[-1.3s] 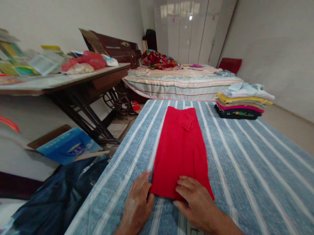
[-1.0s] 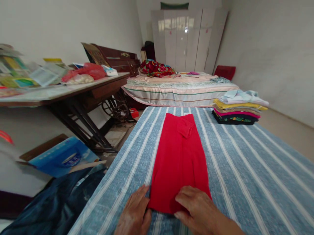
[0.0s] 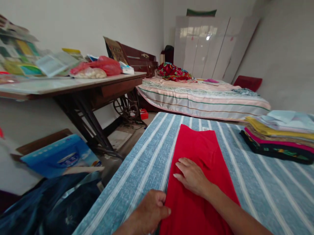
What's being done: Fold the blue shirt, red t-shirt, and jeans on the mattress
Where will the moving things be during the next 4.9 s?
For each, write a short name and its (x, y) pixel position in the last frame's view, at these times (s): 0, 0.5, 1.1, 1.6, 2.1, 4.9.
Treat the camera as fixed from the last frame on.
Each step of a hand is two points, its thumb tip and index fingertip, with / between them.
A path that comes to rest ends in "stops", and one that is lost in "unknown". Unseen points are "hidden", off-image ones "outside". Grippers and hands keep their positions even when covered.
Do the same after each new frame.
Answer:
left hand: (171, 213)/(164, 213) (177, 160)/(175, 163) (178, 156)/(174, 156) (182, 157)/(181, 154) (179, 153)/(180, 152) (182, 157)/(178, 156)
right hand: (177, 172)/(176, 168) (181, 157)/(176, 157) (186, 154)/(183, 152) stops

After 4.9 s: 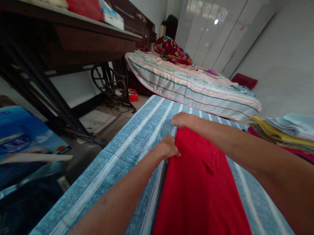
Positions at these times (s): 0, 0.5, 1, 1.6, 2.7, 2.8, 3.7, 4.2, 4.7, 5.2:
red t-shirt: (200, 174) (200, 172) (199, 172) (190, 178) (190, 178) (190, 178) (193, 160) (189, 159) (187, 159) (190, 158)
left hand: (180, 157)/(174, 155) (180, 157)/(174, 154) (179, 155)/(174, 153) (184, 178)/(174, 181) outside outside (206, 139)/(197, 129) stops

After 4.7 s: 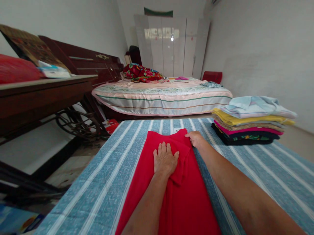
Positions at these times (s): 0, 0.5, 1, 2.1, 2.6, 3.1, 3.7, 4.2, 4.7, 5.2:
red t-shirt: (169, 179) (169, 178) (170, 182) (174, 226) outside outside outside outside outside outside
right hand: (185, 130)/(185, 132) (182, 133)/(184, 131) (187, 134)/(186, 130) (209, 188)/(214, 192) (207, 227)/(215, 226) outside outside outside outside outside

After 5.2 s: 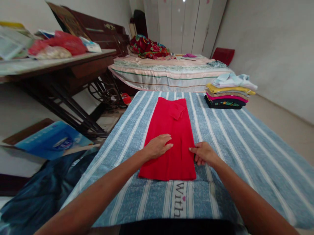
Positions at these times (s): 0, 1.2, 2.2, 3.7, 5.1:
left hand: (172, 145)/(172, 139) (138, 180)/(147, 171) (144, 178)/(155, 172) (147, 173)/(154, 168) (140, 183)/(152, 173)
right hand: (190, 149)/(192, 153) (187, 183)/(178, 177) (175, 182)/(166, 174) (176, 177)/(174, 178) (163, 182)/(158, 173)

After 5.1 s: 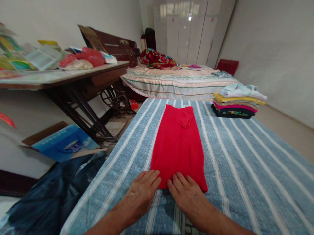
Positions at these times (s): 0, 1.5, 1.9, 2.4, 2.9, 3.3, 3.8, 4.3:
red t-shirt: (179, 145) (178, 142) (177, 129) (177, 129) (177, 129) (177, 128) (178, 129) (177, 126)
right hand: (174, 192)/(168, 182) (188, 181)/(180, 180) (182, 132)/(183, 132) (181, 128)/(181, 127) (181, 129)/(183, 129) (180, 128)/(184, 128) (182, 126)/(184, 126) (197, 149)/(189, 142)

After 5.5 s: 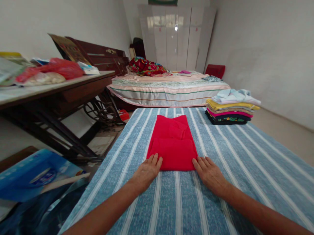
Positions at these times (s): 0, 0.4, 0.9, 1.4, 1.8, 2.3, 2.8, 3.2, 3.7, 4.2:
red t-shirt: (172, 143) (172, 143) (172, 143) (178, 189) (174, 163) (175, 161) (175, 162) (175, 161) stops
left hand: (151, 167)/(161, 159) (151, 168)/(162, 157) (148, 165)/(157, 164) (143, 206)/(150, 212) (157, 144)/(155, 144) (158, 139)/(155, 139) (153, 137)/(151, 141) (150, 141)/(152, 141) (150, 142)/(148, 141) (150, 142)/(148, 140)
right hand: (201, 168)/(194, 161) (195, 167)/(188, 160) (210, 163)/(199, 165) (230, 203)/(230, 210) (188, 139)/(188, 139) (191, 139)/(192, 139) stops

